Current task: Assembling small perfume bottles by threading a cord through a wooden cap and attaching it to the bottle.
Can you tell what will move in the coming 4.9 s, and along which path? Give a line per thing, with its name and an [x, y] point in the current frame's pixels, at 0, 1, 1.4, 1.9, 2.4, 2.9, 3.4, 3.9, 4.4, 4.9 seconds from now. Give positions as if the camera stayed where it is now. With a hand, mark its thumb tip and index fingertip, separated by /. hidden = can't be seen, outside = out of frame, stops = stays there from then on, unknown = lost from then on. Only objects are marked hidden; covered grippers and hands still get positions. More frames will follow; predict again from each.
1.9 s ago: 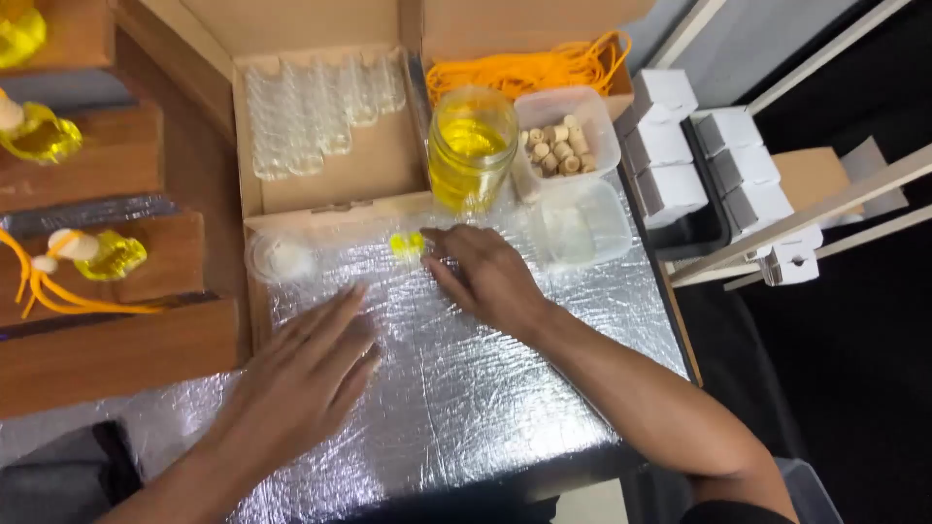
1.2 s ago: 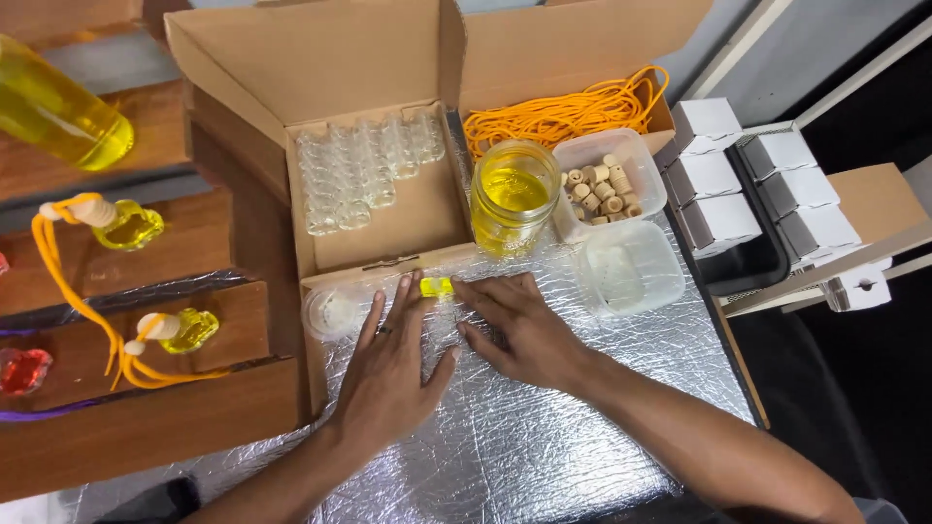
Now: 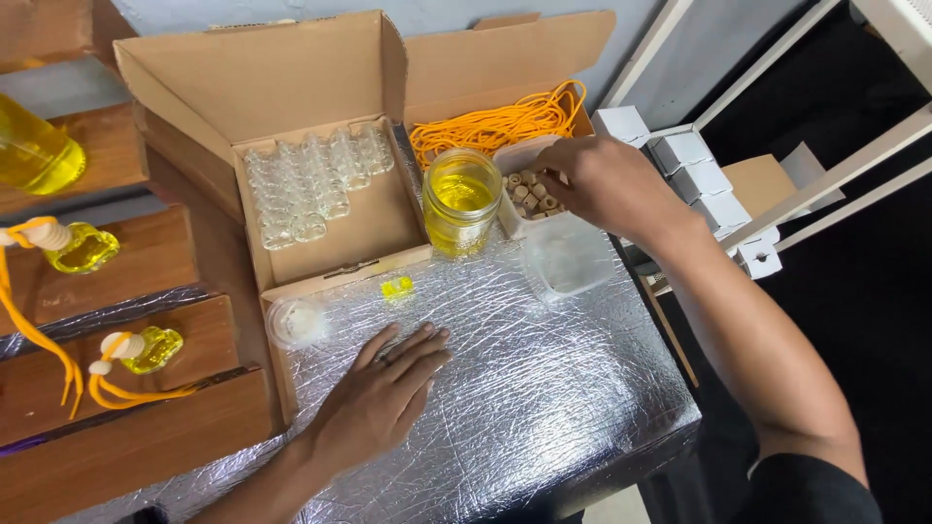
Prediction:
ribbed wooden cap: hidden [441, 333] [419, 356] [421, 353] [418, 349] [416, 347] [425, 358] [425, 359] [425, 361] [408, 371]
left hand: [432, 388]/[453, 356] [412, 375]/[416, 350] [416, 370]/[422, 342] [411, 363]/[422, 345] [407, 363]/[413, 342] [414, 363]/[422, 337] [424, 379]/[427, 349] [426, 378]/[429, 347] [427, 381]/[425, 354] [409, 381]/[411, 366]
right hand: [541, 181]/[531, 172] [453, 334]/[438, 325] [427, 346]/[426, 361] [430, 349]/[426, 349] [429, 360]/[421, 341] [469, 339]/[477, 352] [501, 144]/[504, 148] [463, 134]/[458, 138] [543, 176]/[540, 175] [424, 401]/[408, 391]

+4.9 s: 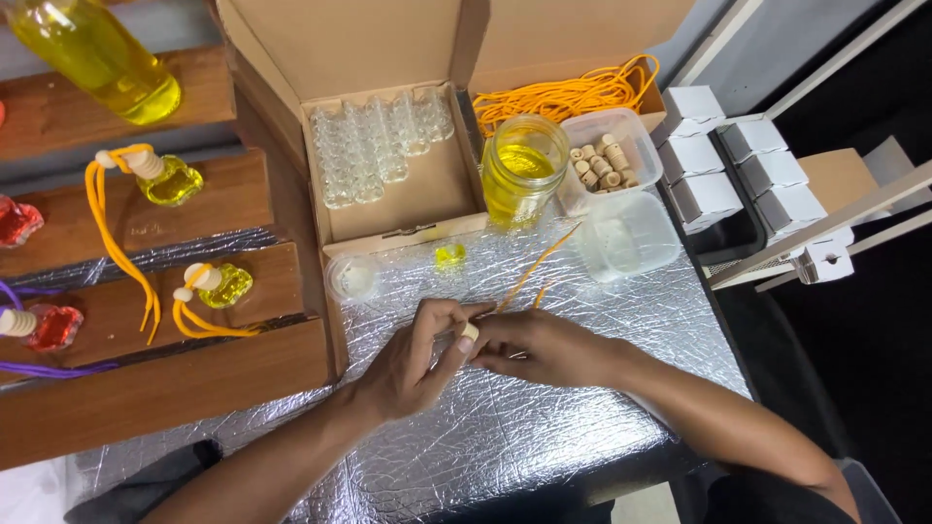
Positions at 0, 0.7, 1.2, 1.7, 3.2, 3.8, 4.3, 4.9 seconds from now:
ribbed wooden cap: [467, 332] [466, 314] [461, 308] [470, 314] [464, 305] [473, 312] [481, 337] [478, 318]
orange cord: [517, 287] [480, 366] [470, 361] [465, 359] [471, 373] stops
left hand: [469, 341]/[469, 328] [469, 328]/[468, 305] [452, 310]/[474, 294] [458, 317]/[480, 309] [452, 306]/[471, 292] [463, 318]/[475, 301] [482, 350]/[480, 327] [473, 329]/[467, 316]
right hand: [478, 365]/[463, 354] [528, 310]/[537, 303] [509, 308]/[499, 300] [503, 317]/[499, 312] [492, 323]/[488, 320] [491, 320]/[491, 318] [487, 329]/[477, 326] [492, 317]/[482, 310]

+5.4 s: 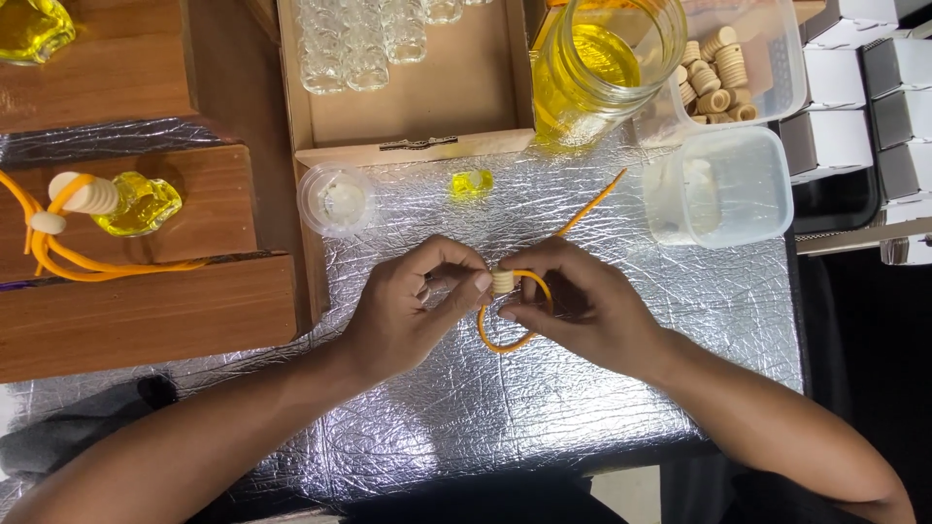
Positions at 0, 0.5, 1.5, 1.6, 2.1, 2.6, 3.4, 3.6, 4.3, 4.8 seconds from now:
ribbed wooden cap: [502, 282] [512, 280] [515, 279] [516, 277] [522, 267] [530, 260] [519, 280] [517, 285] [524, 269] [517, 284]
orange cord: [489, 345] [492, 345] [505, 335] [505, 336] [507, 325] [514, 319] [522, 332] [520, 331] [523, 319] [526, 326]
left hand: [488, 284]/[488, 276] [482, 280]/[482, 274] [484, 289]/[495, 275] [486, 285]/[497, 269] [479, 295]/[501, 258] [471, 312]/[507, 256] [491, 297]/[505, 272] [491, 297]/[503, 274] [482, 306]/[505, 263] [486, 296]/[505, 270]
right hand: [504, 312]/[496, 265] [518, 286]/[509, 260] [519, 288]/[514, 261] [521, 287]/[515, 260] [525, 274]/[525, 249] [529, 269]/[533, 243] [523, 286]/[517, 263] [523, 289]/[514, 265] [525, 280]/[523, 252] [519, 289]/[514, 270]

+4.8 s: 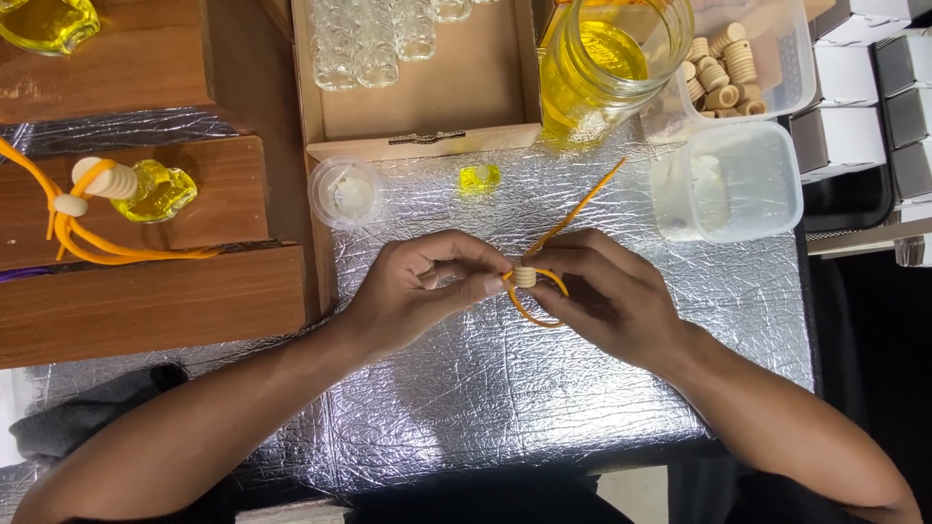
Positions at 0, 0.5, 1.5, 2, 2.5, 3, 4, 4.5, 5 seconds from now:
ribbed wooden cap: [524, 277] [532, 266] [532, 263] [536, 262] [536, 258] [537, 258] [570, 226] [552, 232] [522, 272]
orange cord: [533, 319] [532, 309] [531, 298] [533, 291] [530, 292] [533, 287] [537, 245] [522, 243] [501, 285]
left hand: [493, 288]/[513, 263] [493, 295]/[513, 259] [498, 297]/[517, 257] [483, 295]/[513, 246] [494, 291]/[518, 251] [492, 303]/[518, 249] [493, 391]/[509, 310] [477, 354]/[479, 363] [493, 283]/[507, 257]
right hand: [526, 282]/[521, 262] [533, 271]/[528, 245] [535, 271]/[532, 246] [539, 269]/[538, 243] [538, 268]/[540, 241] [542, 266]/[541, 238] [566, 240]/[579, 214] [550, 255]/[559, 226] [525, 283]/[521, 256]

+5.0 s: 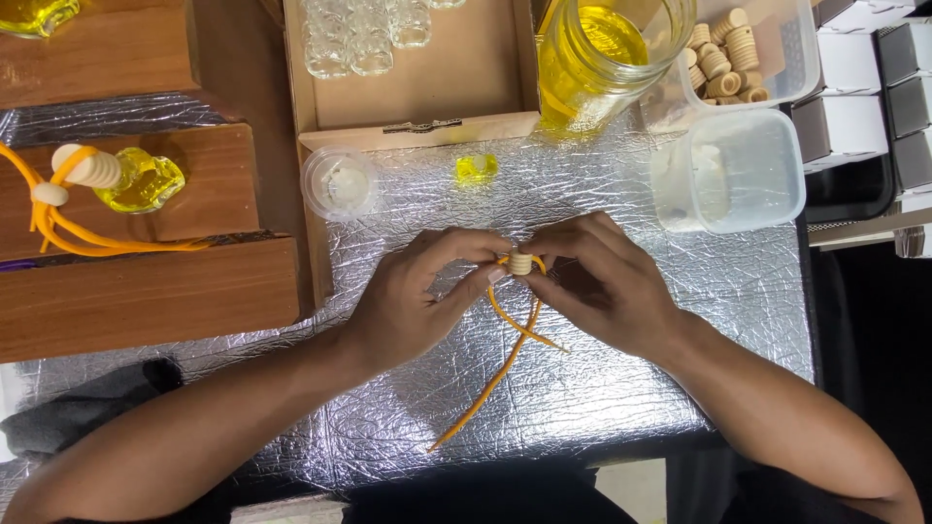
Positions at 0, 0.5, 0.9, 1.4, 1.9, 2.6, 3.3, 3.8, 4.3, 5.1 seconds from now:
ribbed wooden cap: [520, 263] [526, 254] [529, 249] [536, 241] [541, 238] [554, 223] [511, 266] [518, 259] [513, 294] [511, 288]
orange cord: [498, 277] [493, 271] [496, 261] [503, 257] [508, 255] [532, 236] [485, 287] [498, 261] [491, 306] [503, 313]
left hand: [490, 275]/[504, 247] [484, 266]/[507, 247] [480, 266]/[510, 242] [474, 266]/[513, 237] [471, 267]/[516, 231] [491, 300]/[518, 272] [487, 272]/[498, 258] [492, 270]/[507, 248] [492, 283]/[510, 212] [513, 295]/[506, 273]
right hand: [523, 275]/[519, 247] [531, 261]/[530, 237] [533, 258]/[533, 233] [542, 251]/[539, 224] [544, 248]/[545, 221] [556, 235]/[564, 204] [519, 274]/[513, 251] [521, 268]/[522, 244] [514, 303]/[517, 278] [518, 302]/[503, 274]

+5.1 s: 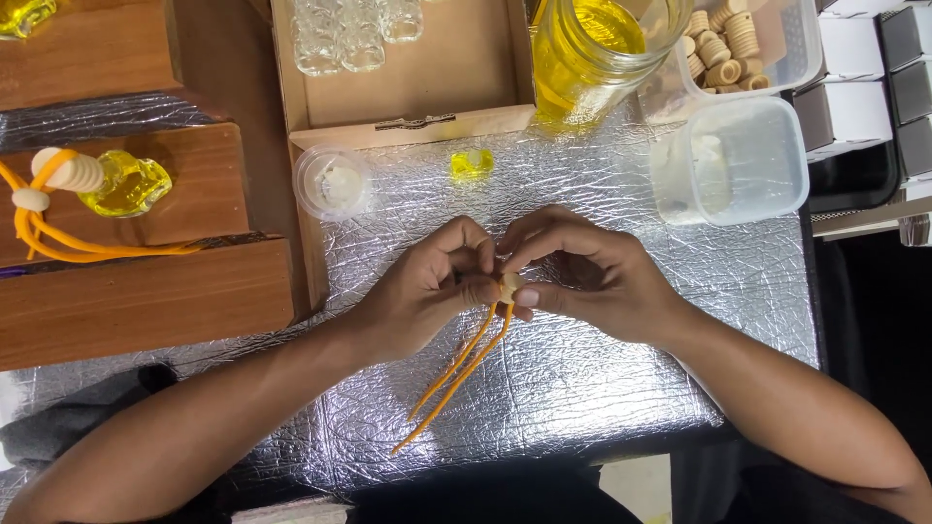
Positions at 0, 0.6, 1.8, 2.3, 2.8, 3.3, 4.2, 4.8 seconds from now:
ribbed wooden cap: [508, 285] [530, 249] [548, 191] [539, 197] [538, 199] [541, 195] [509, 251] [511, 254]
orange cord: [501, 311] [519, 288] [535, 280] [524, 301] [524, 312] [527, 314] [486, 314] [485, 319]
left hand: [511, 292]/[504, 270] [517, 322]/[525, 294] [522, 370]/[528, 357] [519, 396]/[516, 390] [523, 415]/[519, 402] [530, 416]/[523, 403] [483, 267]/[494, 253] [481, 275]/[498, 256]
right hand: [516, 300]/[500, 271] [535, 260]/[527, 234] [559, 191]/[561, 171] [545, 189]/[545, 170] [547, 193]/[537, 172] [547, 190]/[539, 170] [521, 248]/[507, 228] [523, 249]/[509, 230]

